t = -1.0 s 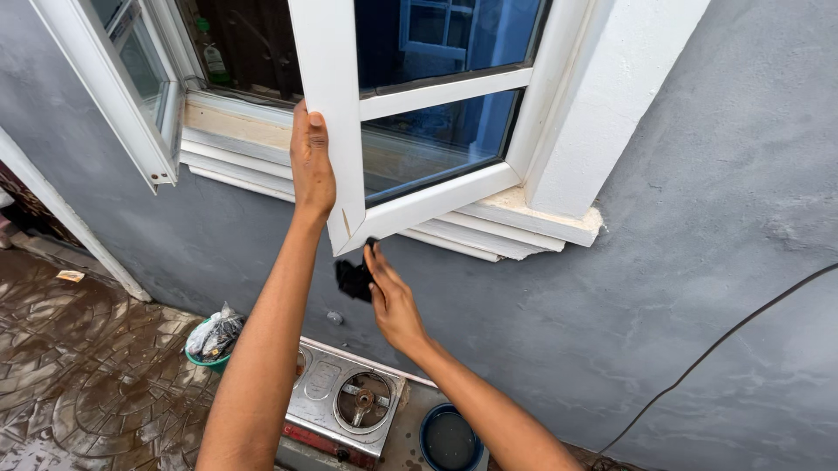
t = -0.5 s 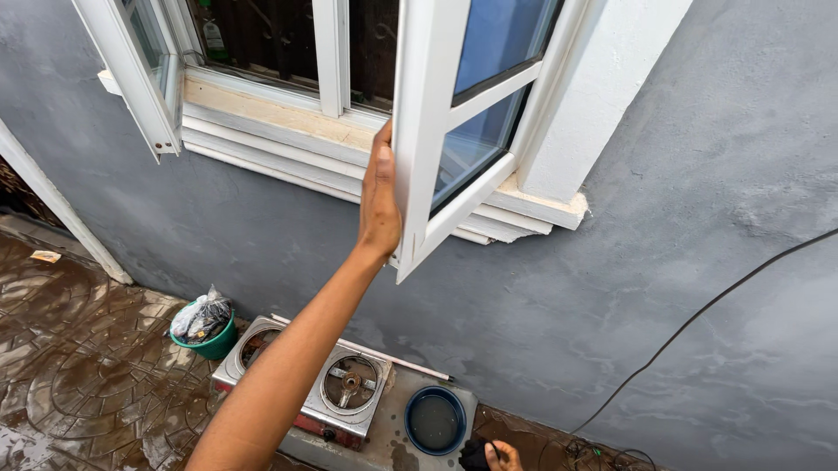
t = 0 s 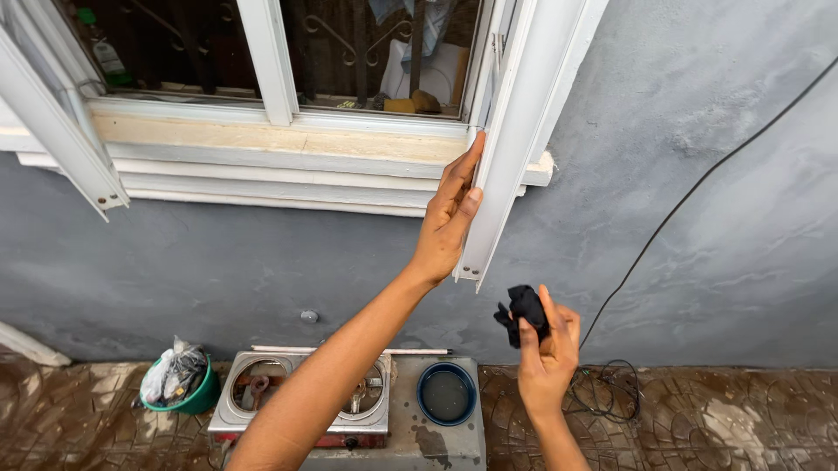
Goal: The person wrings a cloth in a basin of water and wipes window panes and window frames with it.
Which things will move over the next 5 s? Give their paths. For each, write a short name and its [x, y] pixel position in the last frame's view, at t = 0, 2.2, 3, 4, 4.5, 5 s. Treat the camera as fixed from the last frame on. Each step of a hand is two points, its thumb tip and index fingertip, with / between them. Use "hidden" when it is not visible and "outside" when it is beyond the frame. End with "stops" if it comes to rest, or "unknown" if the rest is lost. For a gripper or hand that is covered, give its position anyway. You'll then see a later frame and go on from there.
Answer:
black cloth: [522, 314] [484, 131] [434, 250] [470, 418] [429, 400] [442, 381]
white-framed glass window sash: [513, 111] [402, 290] stops
left hand: [481, 188]/[481, 135] [355, 434]/[352, 430] [362, 341]/[363, 354] [464, 411]/[468, 405] [435, 399]/[427, 390] [443, 393]/[446, 378]
right hand: [522, 320]/[537, 293] [503, 44]/[524, 67] [437, 238]/[443, 233] [468, 429]/[471, 428] [465, 441]/[465, 435] [452, 427]/[452, 423]

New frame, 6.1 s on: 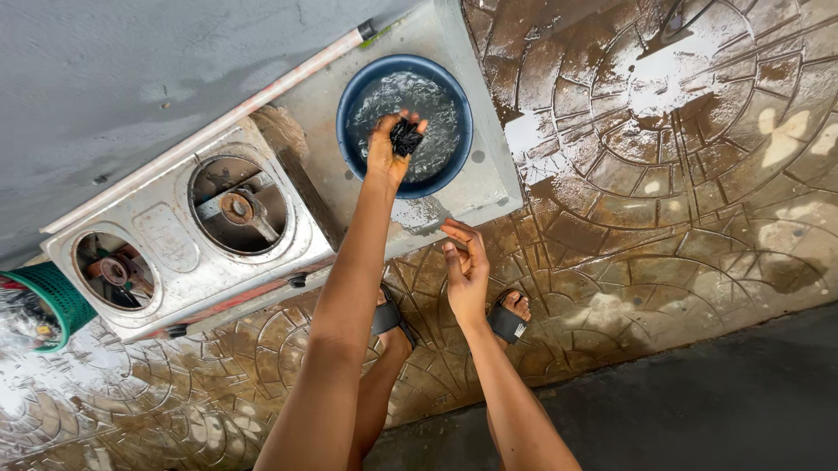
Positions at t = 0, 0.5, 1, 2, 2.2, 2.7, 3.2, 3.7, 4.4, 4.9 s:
black cloth: [406, 136] [388, 117] [376, 115] outside outside hidden hidden hidden hidden hidden
left hand: [396, 114]/[397, 113] [394, 89]/[407, 113] [344, 69]/[382, 112] outside outside unknown
right hand: [448, 244]/[444, 228] [452, 246]/[448, 230] [447, 297]/[447, 278] unknown

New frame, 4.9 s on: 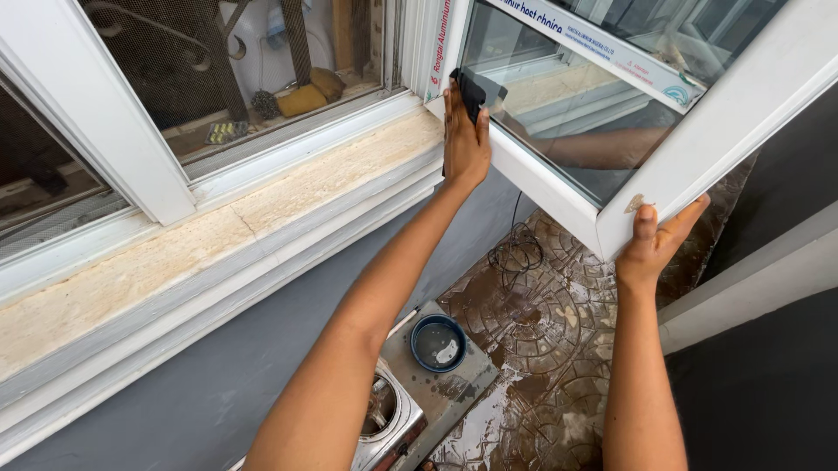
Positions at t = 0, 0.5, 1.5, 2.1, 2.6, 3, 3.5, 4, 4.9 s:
black cloth: [469, 96] [576, 192] [595, 150] [600, 119] [623, 131] [616, 124] [615, 123] [622, 112] [515, 198]
white-framed glass window sash: [596, 79] [583, 67] [578, 67] [586, 70] [592, 65] [590, 71] [588, 70] [594, 70] [578, 125]
left hand: [485, 108]/[458, 82] [575, 210]/[567, 160] [589, 176]/[606, 140] [604, 131]/[632, 109] [606, 139]/[647, 122] [607, 131]/[645, 115] [604, 136]/[644, 116] [603, 130]/[644, 108] [513, 181]/[520, 163]
right hand: [647, 209]/[684, 177] [646, 205]/[677, 178] [614, 192]/[634, 168] [611, 195]/[642, 172] [608, 196]/[643, 174] [606, 201]/[642, 179] [603, 203]/[639, 182] [604, 204]/[639, 184] [512, 263]/[530, 243]

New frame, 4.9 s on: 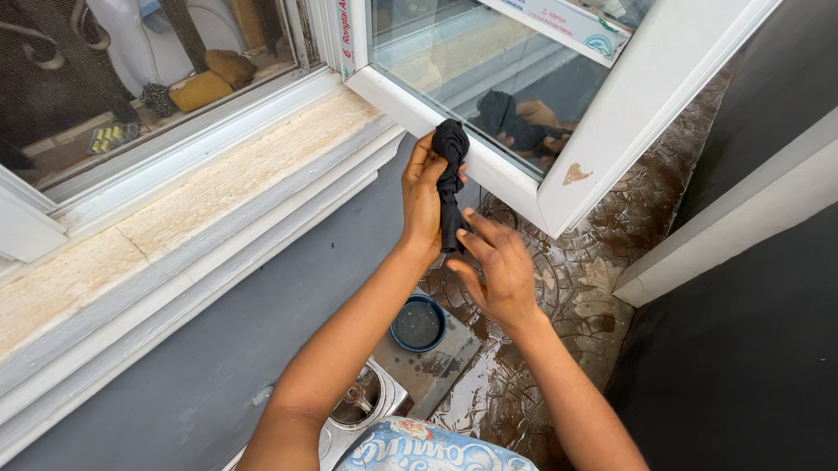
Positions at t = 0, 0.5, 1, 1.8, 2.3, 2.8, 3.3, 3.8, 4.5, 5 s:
black cloth: [450, 177] [439, 222] [425, 212] [448, 193] [459, 184] [381, 145] [522, 52] [453, 46] [505, 78] [594, 88]
white-framed glass window sash: [504, 59] [504, 59] [504, 59] [509, 98] [500, 90] [507, 43] [524, 12] [519, 6] stops
left hand: [446, 158]/[451, 135] [438, 228]/[441, 200] [435, 196]/[437, 192] [461, 160]/[461, 168] [465, 166]/[465, 158] [385, 144]/[369, 122] [548, 62]/[490, 3] [480, 55]/[457, 7] [508, 111]/[531, 86] [576, 145]/[587, 96]
right hand: [450, 255]/[466, 231] [454, 217]/[457, 206] [441, 238]/[437, 224] [505, 220]/[495, 210] [500, 227]/[492, 219] [523, 210]/[516, 200] [591, 159]/[625, 137] [592, 164]/[620, 145] [612, 124]/[619, 107] [572, 144]/[564, 147]

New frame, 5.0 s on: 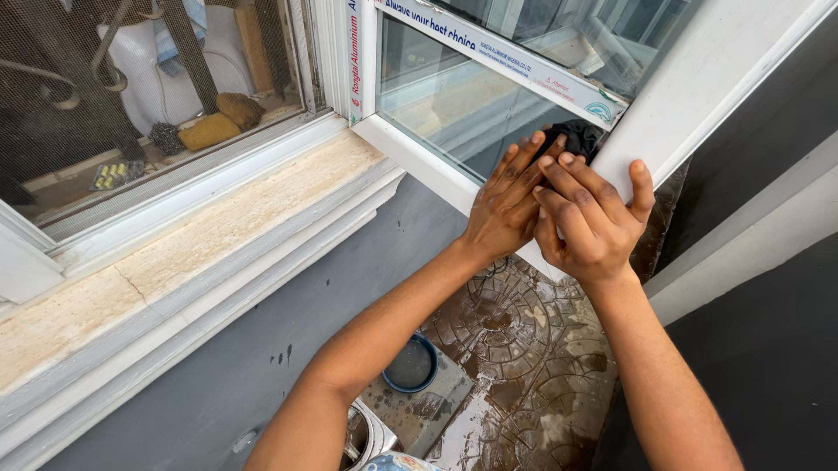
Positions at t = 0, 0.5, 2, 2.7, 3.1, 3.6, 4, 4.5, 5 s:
black cloth: [571, 141] [500, 70] [365, 105] outside [359, 87] [344, 107] [341, 128] [438, 167] [352, 112]
white-framed glass window sash: [498, 81] [499, 83] [505, 86] [510, 79] [504, 80] [517, 73] [491, 82] stops
left hand: [557, 193]/[565, 150] [467, 88]/[510, 46] [362, 133]/[370, 85] outside [366, 100]/[338, 46] [353, 114]/[328, 59] [350, 123]/[344, 90] [397, 191]/[406, 150] [355, 175]/[357, 170]
right hand: [552, 195]/[546, 197] [557, 194]/[550, 190] [563, 211]/[544, 210] [567, 213]/[548, 212] [566, 214]/[548, 218] [571, 216]/[555, 220] [457, 219]/[454, 202] [450, 171]/[447, 157] [370, 145]/[354, 115]

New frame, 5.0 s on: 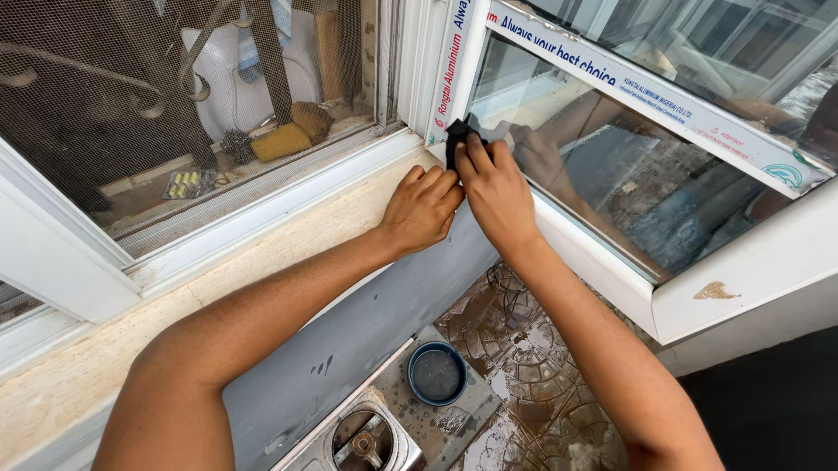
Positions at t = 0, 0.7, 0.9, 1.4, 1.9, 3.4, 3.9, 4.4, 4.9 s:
black cloth: [462, 140] [585, 258] [643, 274] [615, 238] [456, 139] [573, 200] [580, 127] [679, 216] [610, 230]
left hand: [449, 205]/[452, 200] [469, 235]/[481, 226] [477, 243]/[508, 222] [470, 249]/[488, 236] [483, 273]/[485, 257] [468, 242]/[501, 202] [461, 243]/[498, 200] stops
right hand: [476, 178]/[464, 144] [598, 279]/[593, 270] [647, 284]/[634, 241] [594, 291]/[592, 239] [456, 175]/[443, 146] [563, 254]/[532, 211] [569, 184]/[552, 136] [672, 281]/[652, 221] [606, 277]/[587, 225]

